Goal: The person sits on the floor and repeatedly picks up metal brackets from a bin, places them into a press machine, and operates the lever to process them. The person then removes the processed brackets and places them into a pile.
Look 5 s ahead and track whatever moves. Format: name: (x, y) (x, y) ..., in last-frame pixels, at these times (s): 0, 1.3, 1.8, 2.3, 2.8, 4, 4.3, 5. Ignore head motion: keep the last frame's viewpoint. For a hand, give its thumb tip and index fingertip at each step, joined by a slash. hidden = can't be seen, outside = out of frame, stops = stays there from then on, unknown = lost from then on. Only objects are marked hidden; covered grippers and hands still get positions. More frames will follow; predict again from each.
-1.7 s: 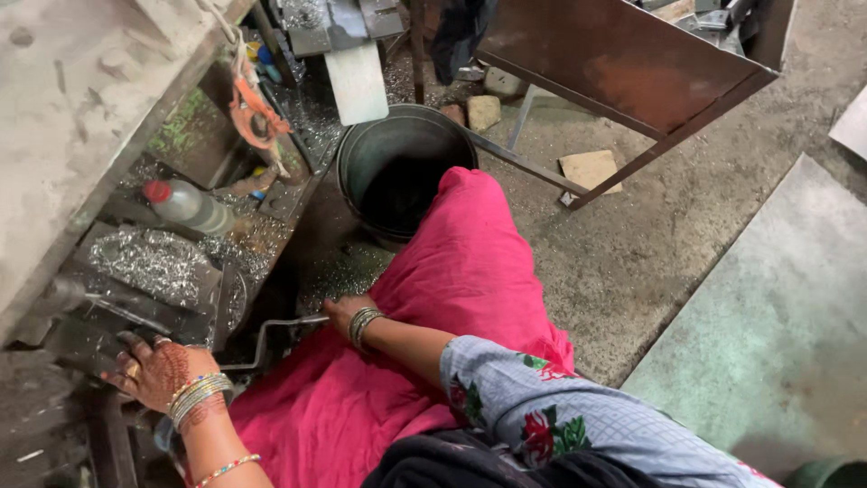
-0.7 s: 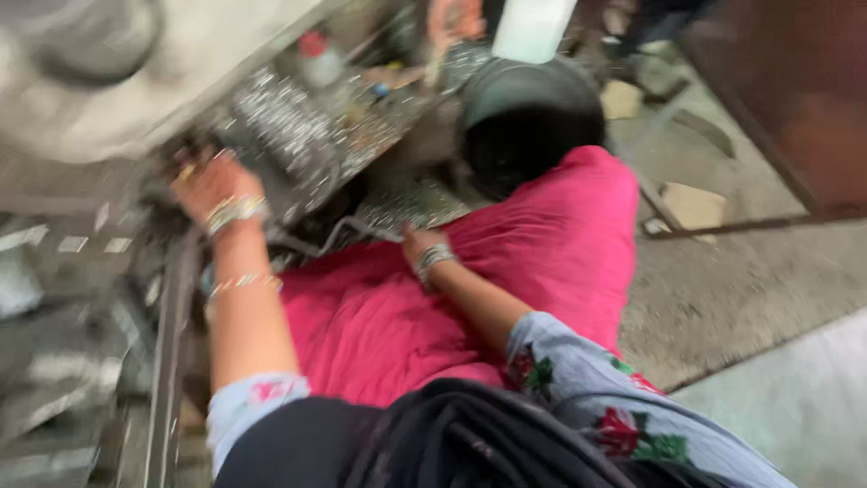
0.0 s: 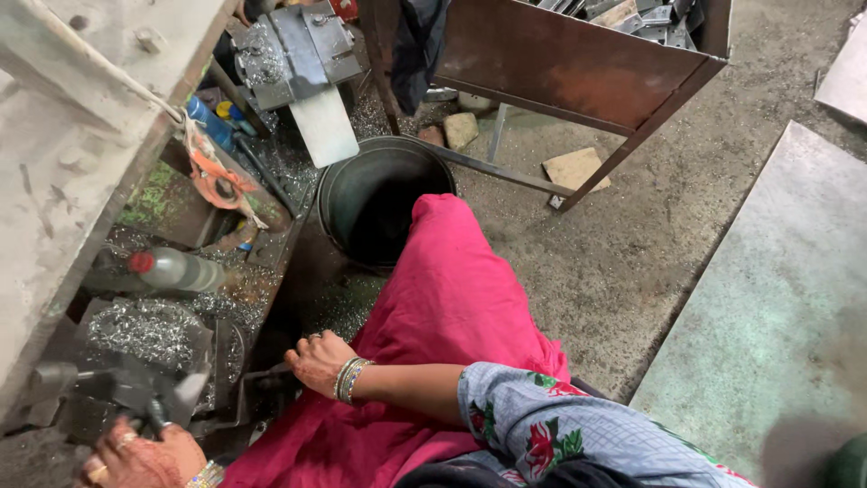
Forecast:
bent metal lever handle: (247, 378) (241, 388) (239, 381) (236, 381) (234, 380) (251, 347) (252, 340) (261, 347)
steel hinge bracket: (152, 393) (145, 405) (146, 401) (144, 398) (141, 398) (118, 373) (102, 372) (88, 374)
left hand: (162, 427)/(146, 429) (198, 422)/(175, 423) (201, 419)/(175, 420) (199, 414)/(173, 417) (195, 414)/(174, 416) (172, 374)/(160, 374) (163, 370)/(159, 370) (152, 368)/(150, 364)
right hand: (300, 366)/(299, 357) (301, 370)/(299, 360) (303, 368)/(298, 356) (298, 363)/(297, 354) (298, 364)/(296, 353) (316, 322)/(320, 316) (317, 319)/(314, 313) (326, 327)/(325, 320)

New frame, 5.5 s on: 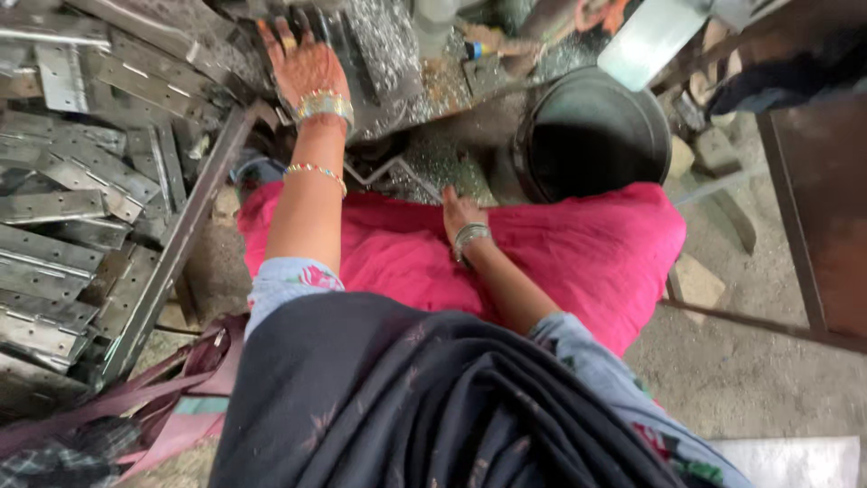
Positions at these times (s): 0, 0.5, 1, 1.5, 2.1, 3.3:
steel hinge bracket: (309, 24) (229, 95) hidden hidden hidden hidden
steel hinge bracket: (160, 169) (160, 169) (120, 133) (82, 99) (185, 162) (186, 154)
left hand: (328, 54)/(319, 49) (258, 145)/(233, 121) (170, 143)/(167, 141) (125, 149)/(102, 146) (209, 198)/(199, 177) (208, 201)/(199, 173)

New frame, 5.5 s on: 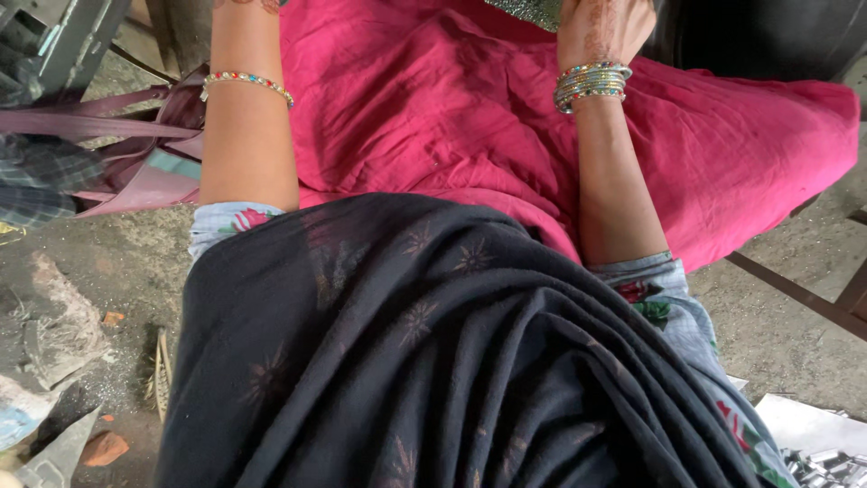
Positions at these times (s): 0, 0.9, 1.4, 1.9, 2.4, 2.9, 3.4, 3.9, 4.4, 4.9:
bent metal lever handle: hidden outside outside outside outside outside outside outside outside (502, 0)
left hand: (253, 11)/outside outside outside outside outside outside outside outside outside outside
right hand: outside (548, 40)/(570, 14) (562, 35)/(567, 33) (565, 45)/(572, 32) (567, 53)/(579, 33) (566, 41)/(574, 29) (571, 28)/(581, 13) (560, 54)/(561, 51) (557, 53)/(561, 49) (546, 78)/(552, 59)

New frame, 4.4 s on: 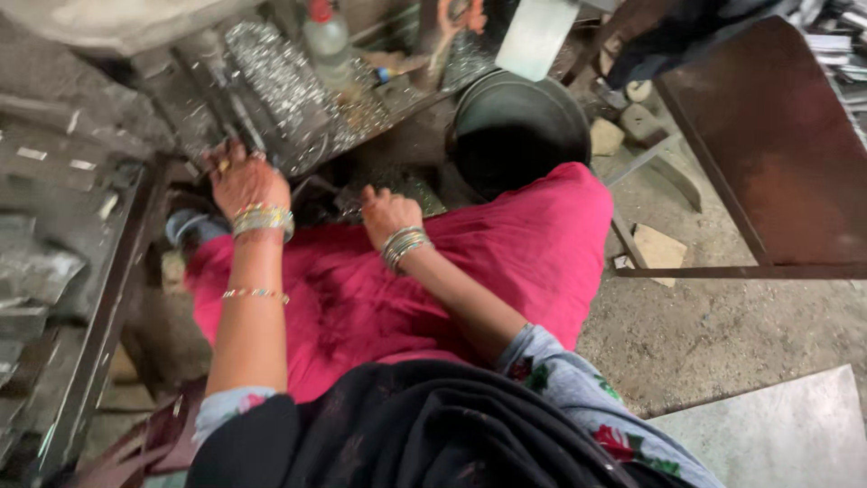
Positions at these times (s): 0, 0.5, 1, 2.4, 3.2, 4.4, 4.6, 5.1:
bent metal lever handle: (312, 180) (330, 194) (327, 197) (340, 211) (321, 205) (327, 204) stops
steel hinge bracket: (236, 125) (238, 132) (221, 122) (202, 103) (205, 125) (226, 136) stops
left hand: (264, 165)/(256, 155) (272, 173)/(262, 167) (263, 152)/(249, 143) (235, 122)/(229, 117) (248, 169)/(233, 143) (260, 170)/(253, 163) (264, 173)/(256, 168) (258, 172)/(249, 163)
right hand: (370, 204)/(373, 200) (391, 217)/(388, 203) (380, 217)/(382, 205) (394, 228)/(397, 224) (383, 231)/(382, 219) (387, 225)/(388, 214) (385, 218)/(385, 213) (392, 222)/(391, 207)

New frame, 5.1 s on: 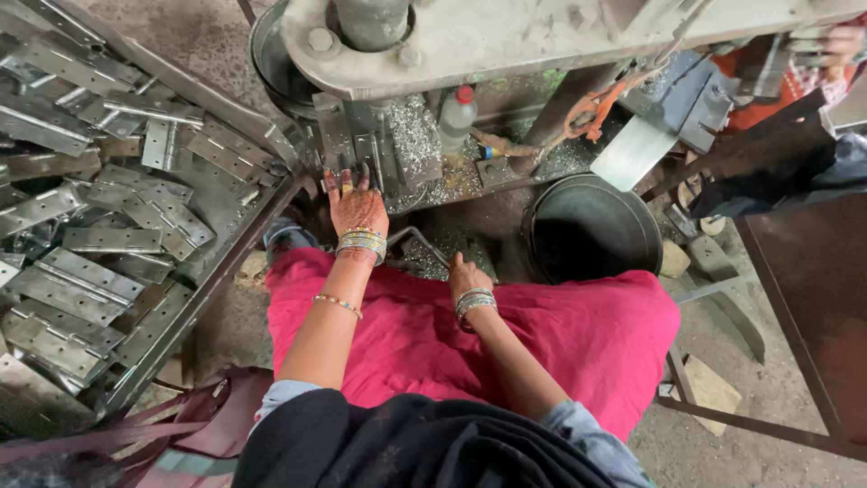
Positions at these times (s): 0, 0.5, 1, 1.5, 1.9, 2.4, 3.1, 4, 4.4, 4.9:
steel hinge bracket: (367, 157) (367, 148) (369, 149) (369, 142) (355, 141) (354, 132) (351, 117) (149, 198) (156, 193) (156, 193)
steel hinge bracket: (171, 220) (171, 220) (171, 220) (171, 220) (171, 220) (171, 220) (171, 220) (191, 208) (199, 204) (240, 181)
left hand: (375, 191)/(369, 183) (373, 187)/(368, 182) (376, 186)/(366, 176) (379, 183)/(370, 174) (377, 179)/(371, 171) (375, 162)/(370, 163) (367, 147)/(362, 140) (207, 219)/(168, 200) (205, 229)/(168, 226) (241, 196)/(233, 175)

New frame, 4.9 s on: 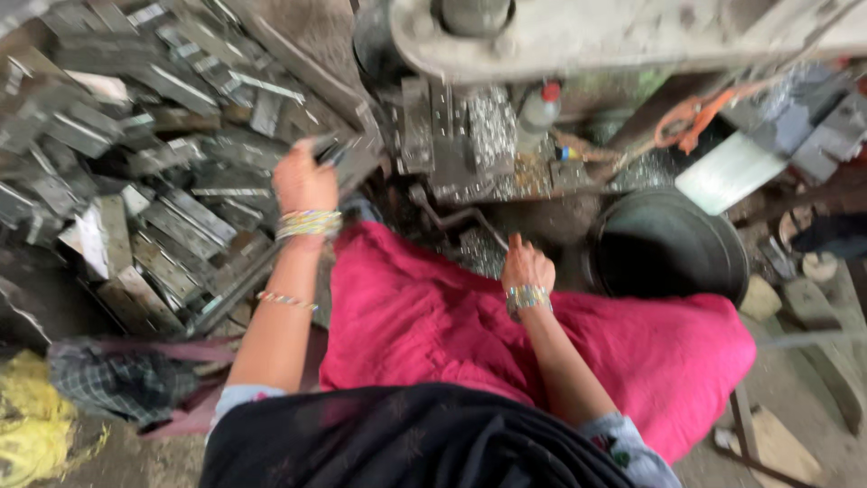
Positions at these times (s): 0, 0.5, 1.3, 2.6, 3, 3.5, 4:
bent metal lever handle: (474, 211) (473, 213) (474, 224) (481, 216) (479, 225) (474, 222) (476, 235)
steel hinge bracket: (339, 149) (448, 158) (442, 134) (454, 144) (469, 124) (454, 168) (448, 166)
left hand: (326, 166)/(322, 146) (454, 200)/(449, 182) (446, 170)/(439, 152) (460, 207)/(447, 174) (469, 165)/(464, 154) (452, 208)/(449, 192) (448, 200)/(444, 192)
right hand: (513, 253)/(516, 244) (511, 243)/(515, 246) (511, 266)/(512, 259) (516, 258)/(520, 245) (514, 264)/(517, 260) (511, 254)/(514, 254) (517, 276)/(519, 265)

